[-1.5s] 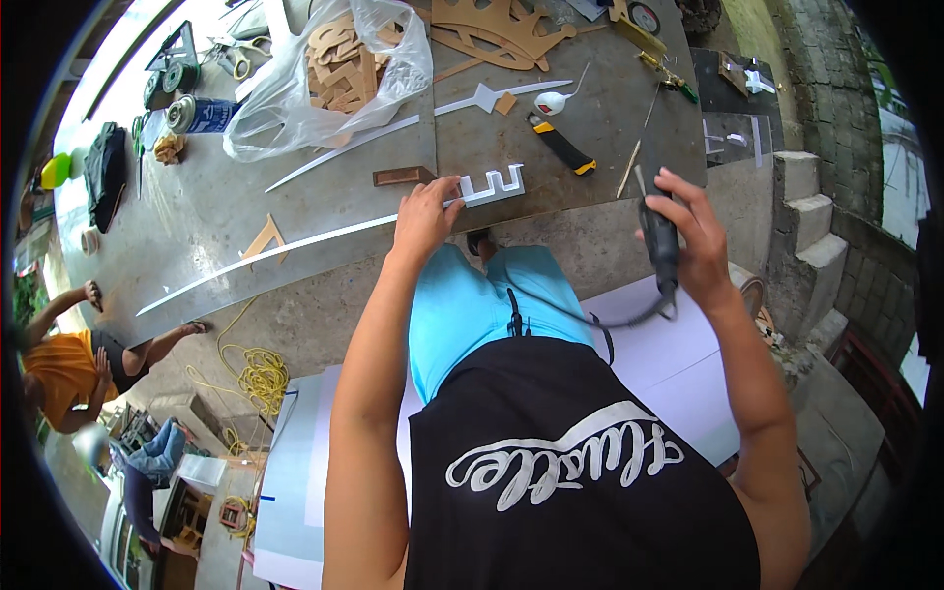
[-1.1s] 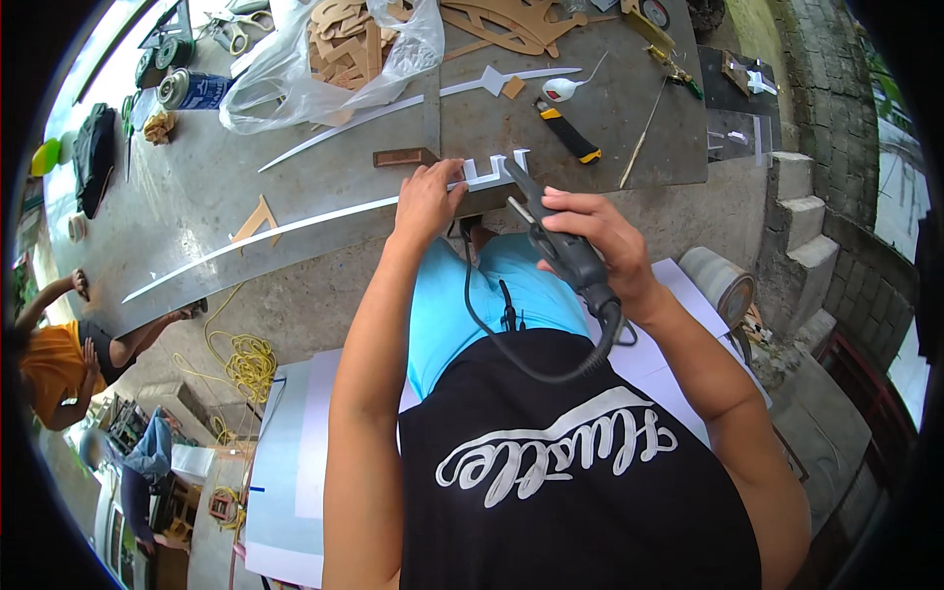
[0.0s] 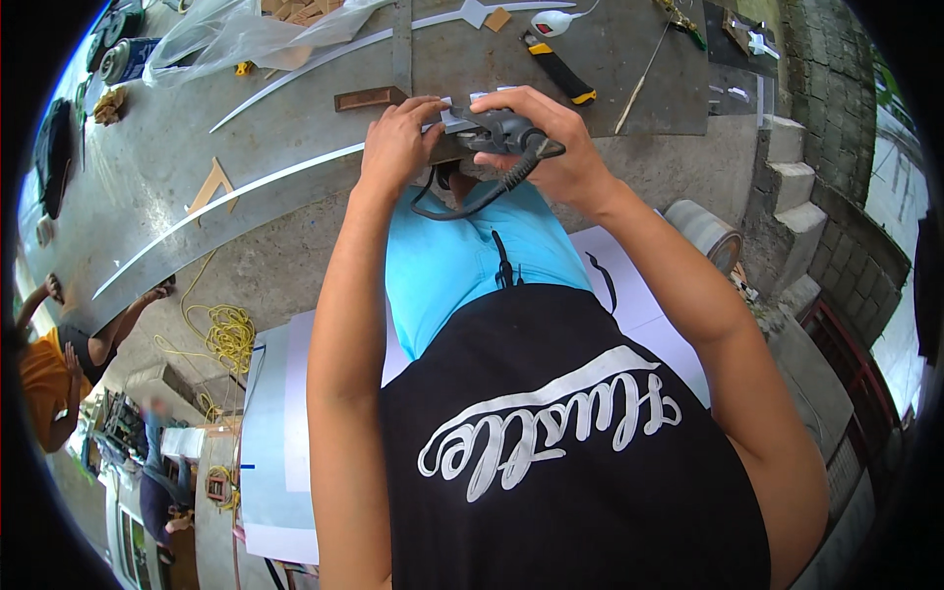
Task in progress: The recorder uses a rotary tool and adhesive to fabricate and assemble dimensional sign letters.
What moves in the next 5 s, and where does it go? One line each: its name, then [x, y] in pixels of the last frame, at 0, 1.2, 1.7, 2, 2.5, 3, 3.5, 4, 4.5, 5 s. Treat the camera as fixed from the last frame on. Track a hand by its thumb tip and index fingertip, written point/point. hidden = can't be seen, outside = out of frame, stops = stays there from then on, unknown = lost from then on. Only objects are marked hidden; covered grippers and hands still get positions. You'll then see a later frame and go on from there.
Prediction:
black corded handheld tool: [504, 134] [508, 132] [503, 137] [499, 151] [502, 147] [495, 146] [420, 164] [406, 166] [459, 156] [493, 136]
left hand: [439, 127]/[445, 105] [443, 128]/[446, 105] [441, 127]/[446, 107] [442, 130]/[446, 110] [446, 128]/[451, 108] [455, 144]/[460, 109] [447, 139]/[439, 108] [445, 139]/[438, 109] [428, 138]/[437, 113] [455, 139]/[454, 107]
right hand: [482, 159]/[478, 106] [483, 161]/[481, 105] [482, 162]/[480, 109] [479, 166]/[479, 120] [485, 161]/[481, 119] [485, 159]/[480, 120] [530, 163]/[573, 90] [538, 147]/[569, 95] [474, 158]/[461, 102] [472, 151]/[467, 115]

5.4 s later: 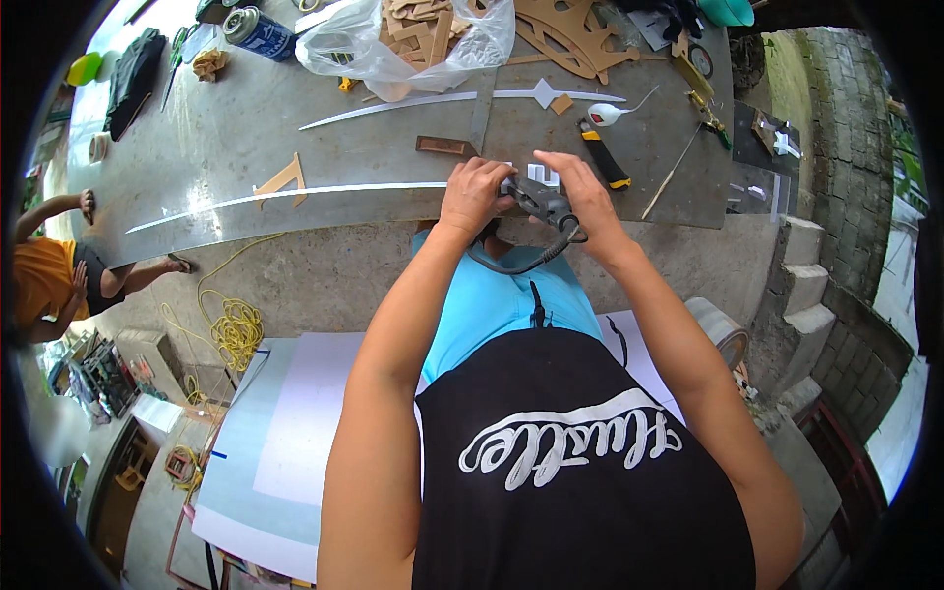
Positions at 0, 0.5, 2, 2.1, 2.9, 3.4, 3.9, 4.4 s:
black corded handheld tool: [541, 202] [516, 205] [534, 198] [534, 197] [543, 198] stops
right hand: [543, 205]/[540, 155] [570, 231]/[590, 180] [526, 207]/[518, 179] stops

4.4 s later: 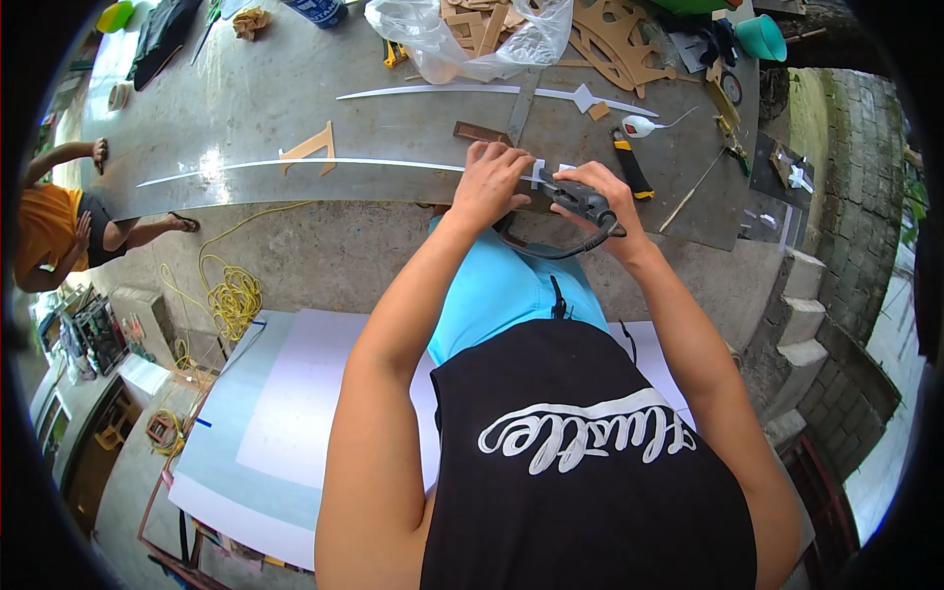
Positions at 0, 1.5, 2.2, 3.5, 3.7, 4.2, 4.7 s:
left hand: [521, 199]/[532, 159] [514, 172]/[524, 164] [513, 173]/[531, 157] [531, 193]/[539, 170] [530, 192]/[538, 169] [510, 182]/[523, 159] [503, 177]/[512, 169]

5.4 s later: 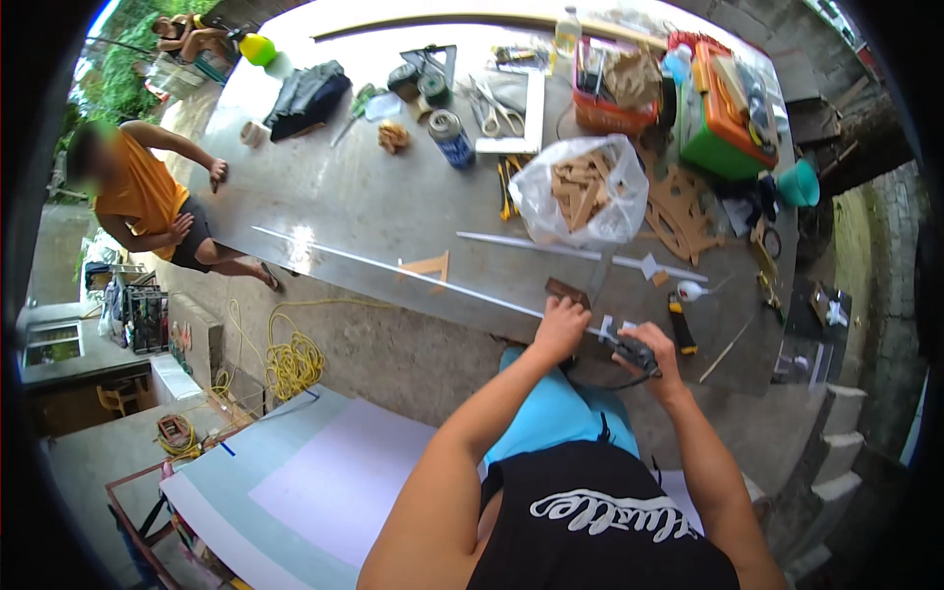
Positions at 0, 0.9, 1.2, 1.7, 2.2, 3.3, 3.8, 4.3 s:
left hand: [580, 326]/[582, 323] [572, 320]/[574, 314] [560, 319]/[561, 313] [568, 311]/[570, 305] [571, 313]/[572, 310] [600, 344]/[613, 323] stops

